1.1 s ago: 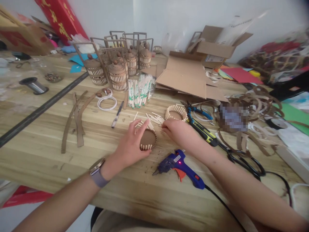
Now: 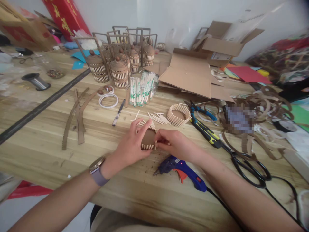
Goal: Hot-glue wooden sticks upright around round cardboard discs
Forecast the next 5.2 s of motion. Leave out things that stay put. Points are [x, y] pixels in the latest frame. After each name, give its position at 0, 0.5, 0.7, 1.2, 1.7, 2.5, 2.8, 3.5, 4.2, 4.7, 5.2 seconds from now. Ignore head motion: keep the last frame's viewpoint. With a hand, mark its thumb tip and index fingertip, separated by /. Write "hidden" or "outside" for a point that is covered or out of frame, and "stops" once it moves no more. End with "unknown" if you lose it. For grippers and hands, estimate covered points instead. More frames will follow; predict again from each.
blue hot glue gun: [180, 166] [180, 166] [180, 166] [180, 166] [180, 166] [180, 166] [178, 164] [183, 151] [187, 151] [180, 154] [179, 154]
right hand: [157, 144]/[156, 145] [158, 145]/[156, 146] [157, 145]/[156, 146] [156, 146]/[155, 147] [155, 146]/[156, 146] [182, 169]/[191, 171] [184, 174]/[188, 171] [185, 159]/[187, 154] [177, 158]/[178, 158] [174, 159]/[173, 161] [174, 159]/[172, 158]

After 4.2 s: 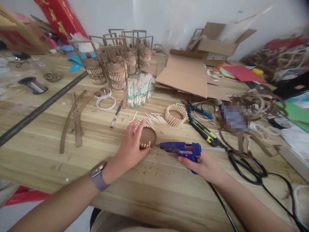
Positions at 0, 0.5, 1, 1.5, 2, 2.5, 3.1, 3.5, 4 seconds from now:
blue hot glue gun: [183, 151] [177, 154] [177, 154] [177, 154] [181, 150] [173, 162] stops
right hand: [175, 157]/[175, 157] [172, 158]/[171, 161] [172, 159]/[171, 158] [172, 159]/[170, 157] [173, 154]/[175, 157] [169, 160]/[182, 172] [156, 126]/[150, 125] [168, 131]/[162, 128] [164, 133]/[160, 131]

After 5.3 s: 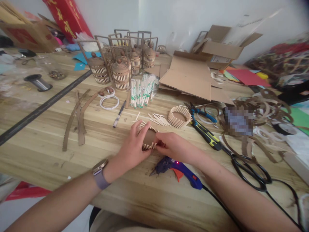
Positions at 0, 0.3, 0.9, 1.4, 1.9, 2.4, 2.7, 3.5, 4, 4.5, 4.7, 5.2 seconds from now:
blue hot glue gun: [175, 165] [175, 165] [175, 165] [175, 165] [175, 165] [175, 165] [175, 165] [179, 162] [184, 147] [189, 150] [187, 153] [182, 153]
short wooden stick: [155, 144] [155, 145] [154, 146] [154, 145] [155, 145] [155, 146] [158, 139] [161, 136] stops
left hand: [149, 147]/[150, 123] [148, 146]/[150, 122] [149, 148]/[151, 139] [149, 147]/[149, 148] [149, 147]/[150, 148] [147, 148]/[151, 140] [148, 147]/[153, 132] [148, 148]/[151, 126] [152, 147]/[151, 122] stops
right hand: [157, 146]/[156, 149] [156, 146]/[157, 149] [156, 146]/[157, 148] [156, 146]/[157, 148] [156, 146]/[157, 148] [156, 146]/[155, 148] [160, 145]/[157, 141] [192, 172]/[193, 168] [182, 163]/[180, 157] [179, 157]/[181, 160] [178, 158]/[181, 163] [175, 158]/[171, 155]

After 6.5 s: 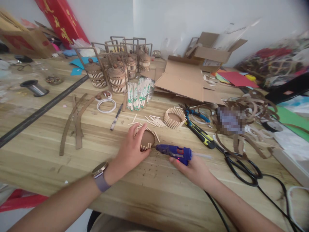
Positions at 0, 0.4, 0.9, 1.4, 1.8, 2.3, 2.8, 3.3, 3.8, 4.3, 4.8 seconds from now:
blue hot glue gun: [177, 153] [177, 162] [171, 165] [171, 165] [171, 165] [171, 165] [171, 165] [171, 165] [171, 165] [171, 163] [186, 137]
short wooden stick: [157, 137] [157, 137] [157, 137] [163, 135] [158, 137] [153, 146] [152, 146] [152, 146] [151, 147] hidden hidden
left hand: [146, 146]/[147, 124] [146, 146]/[147, 124] [146, 147]/[146, 124] [146, 147]/[146, 124] [147, 147]/[146, 124] [147, 147]/[146, 124] [148, 146]/[147, 124] [149, 147]/[147, 124] [148, 149]/[148, 125] [152, 154]/[147, 124] [147, 152]/[149, 125]
right hand: [170, 156]/[166, 153] [175, 163]/[176, 173] [166, 141]/[169, 142] [168, 139]/[165, 139] [159, 140]/[156, 141] [156, 145]/[152, 149] [153, 145]/[150, 149] [153, 145]/[150, 149] [163, 139]/[160, 139] [185, 176]/[185, 173] [186, 153]/[185, 148]

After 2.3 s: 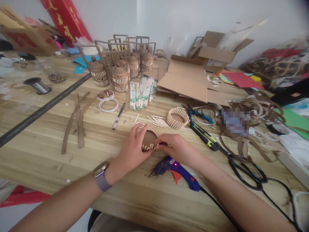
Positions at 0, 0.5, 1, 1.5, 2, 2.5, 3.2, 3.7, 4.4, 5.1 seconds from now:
blue hot glue gun: [174, 166] [174, 166] [174, 166] [174, 166] [174, 164] [189, 138] [187, 139] [186, 140] [184, 141] [183, 152]
left hand: [149, 147]/[149, 124] [150, 146]/[149, 124] [151, 147]/[150, 124] [150, 149]/[151, 125] [154, 154]/[150, 124] [149, 152]/[151, 125] [152, 147]/[156, 147] [153, 150]/[152, 141] [150, 150]/[148, 119] [150, 149]/[148, 118]
right hand: [158, 146]/[154, 149] [155, 146]/[152, 149] [155, 146]/[153, 150] [166, 140]/[162, 139] [188, 177]/[187, 175] [189, 155]/[188, 150] [185, 150]/[180, 148] [183, 151]/[183, 154] [179, 154]/[178, 152] [176, 159]/[177, 160]

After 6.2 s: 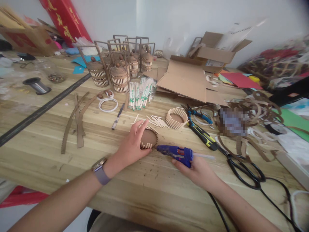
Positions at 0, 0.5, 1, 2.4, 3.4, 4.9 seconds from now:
blue hot glue gun: [178, 153] [178, 154] [185, 149] [171, 166] stops
short wooden stick: hidden hidden hidden [162, 131] [154, 146] [151, 146]
right hand: [173, 159]/[168, 155] [173, 159]/[169, 155] [175, 155]/[174, 157] [166, 134]/[162, 133] [154, 147]/[155, 150] [182, 174]/[182, 170]

